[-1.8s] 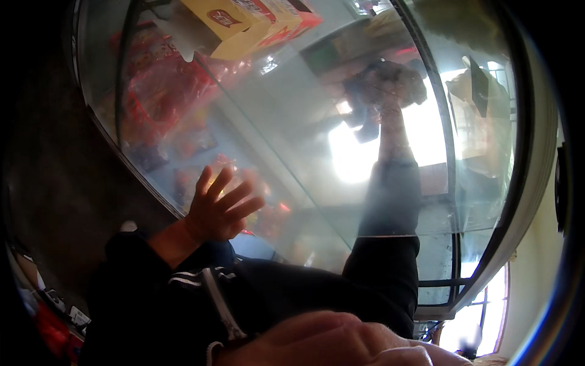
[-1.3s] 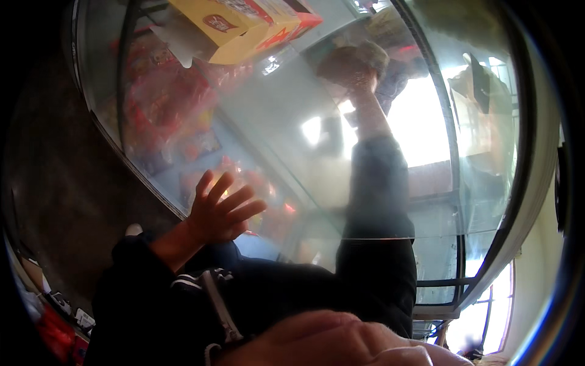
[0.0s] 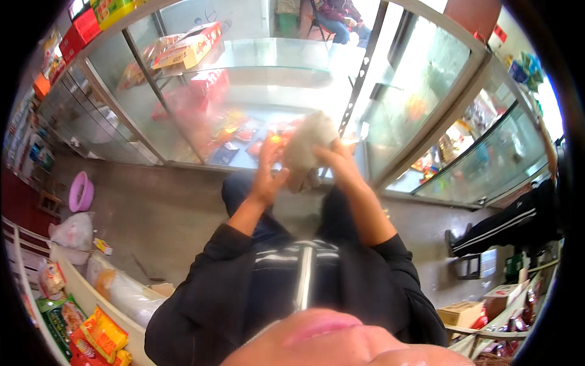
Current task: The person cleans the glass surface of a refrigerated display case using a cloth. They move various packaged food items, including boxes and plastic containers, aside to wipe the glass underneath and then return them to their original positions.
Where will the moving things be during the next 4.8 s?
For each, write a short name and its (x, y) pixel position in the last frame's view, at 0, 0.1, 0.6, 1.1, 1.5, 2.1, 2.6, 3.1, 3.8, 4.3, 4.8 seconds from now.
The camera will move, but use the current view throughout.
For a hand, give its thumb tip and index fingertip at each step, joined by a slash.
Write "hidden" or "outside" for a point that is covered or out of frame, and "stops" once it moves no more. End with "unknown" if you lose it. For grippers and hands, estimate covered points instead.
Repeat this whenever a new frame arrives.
grey-beige cleaning cloth: (307, 149) (304, 157) (331, 100) (274, 22) (251, 12) (351, 26) (274, 17) (363, 32) (287, 40) (283, 44) (332, 31)
left hand: (292, 171)/(274, 137) (311, 181)/(295, 138) (324, 73)/(327, 70) (259, 3)/(262, 8) (256, 5)/(262, 6) (350, 21)/(350, 10) (294, 20)/(291, 18) (331, 2)/(336, 2) (296, 18)/(293, 16) (312, 56)/(307, 45) (326, 12)/(322, 12)
right hand: (315, 147)/(314, 130) (307, 162)/(305, 146) (398, 135)/(392, 126) (368, 79)/(376, 71) (362, 82)/(368, 77) (366, 84)/(369, 77) (364, 85)/(368, 78) (365, 82)/(369, 75) (368, 80)/(370, 75) (364, 81)/(369, 76) (364, 85)/(368, 78)

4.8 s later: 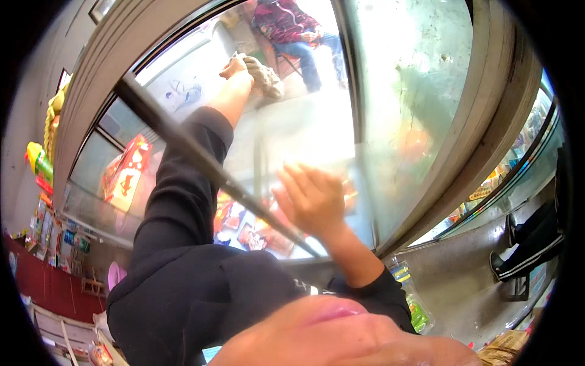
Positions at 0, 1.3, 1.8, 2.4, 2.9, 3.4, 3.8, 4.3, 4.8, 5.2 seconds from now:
grey-beige cleaning cloth: (261, 76) (302, 80) (309, 71) (296, 77) (292, 63) (248, 72) (271, 46) (295, 66) (253, 70) (304, 77)
left hand: (240, 56)/(237, 59) (294, 77)/(301, 70) (296, 73)/(300, 65) (287, 70)/(289, 69) (284, 61)/(285, 44) (256, 60)/(233, 58) (294, 45)/(280, 24) (299, 69)/(299, 53) (262, 58)/(238, 76) (297, 74)/(293, 53)

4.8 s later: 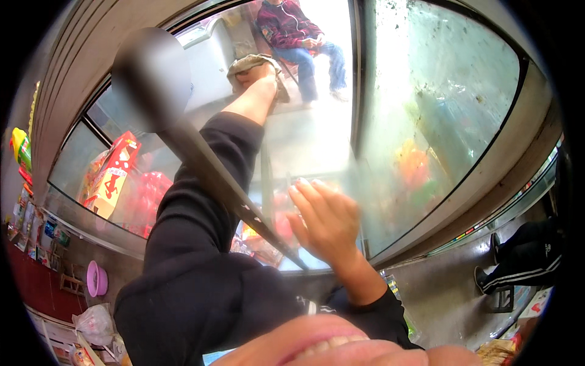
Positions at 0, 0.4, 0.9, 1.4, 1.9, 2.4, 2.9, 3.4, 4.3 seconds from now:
grey-beige cleaning cloth: (254, 73) (307, 87) (261, 74) (168, 173) (185, 183) (225, 147) (257, 159) (204, 145) (234, 145)
left hand: (266, 62)/(237, 78) (301, 83)/(298, 61) (217, 59)/(197, 47) (134, 142)/(122, 122) (196, 162)/(184, 144) (250, 146)/(242, 126) (280, 164)/(281, 141) (203, 141)/(193, 132) (252, 127)/(252, 116)
right hand: (292, 212)/(298, 193) (290, 211)/(295, 191) (295, 205)/(297, 190) (298, 195)/(300, 179) (300, 195)/(300, 179) (303, 195)/(300, 180) (309, 192)/(306, 175) (298, 198)/(298, 182) (293, 203)/(294, 187)

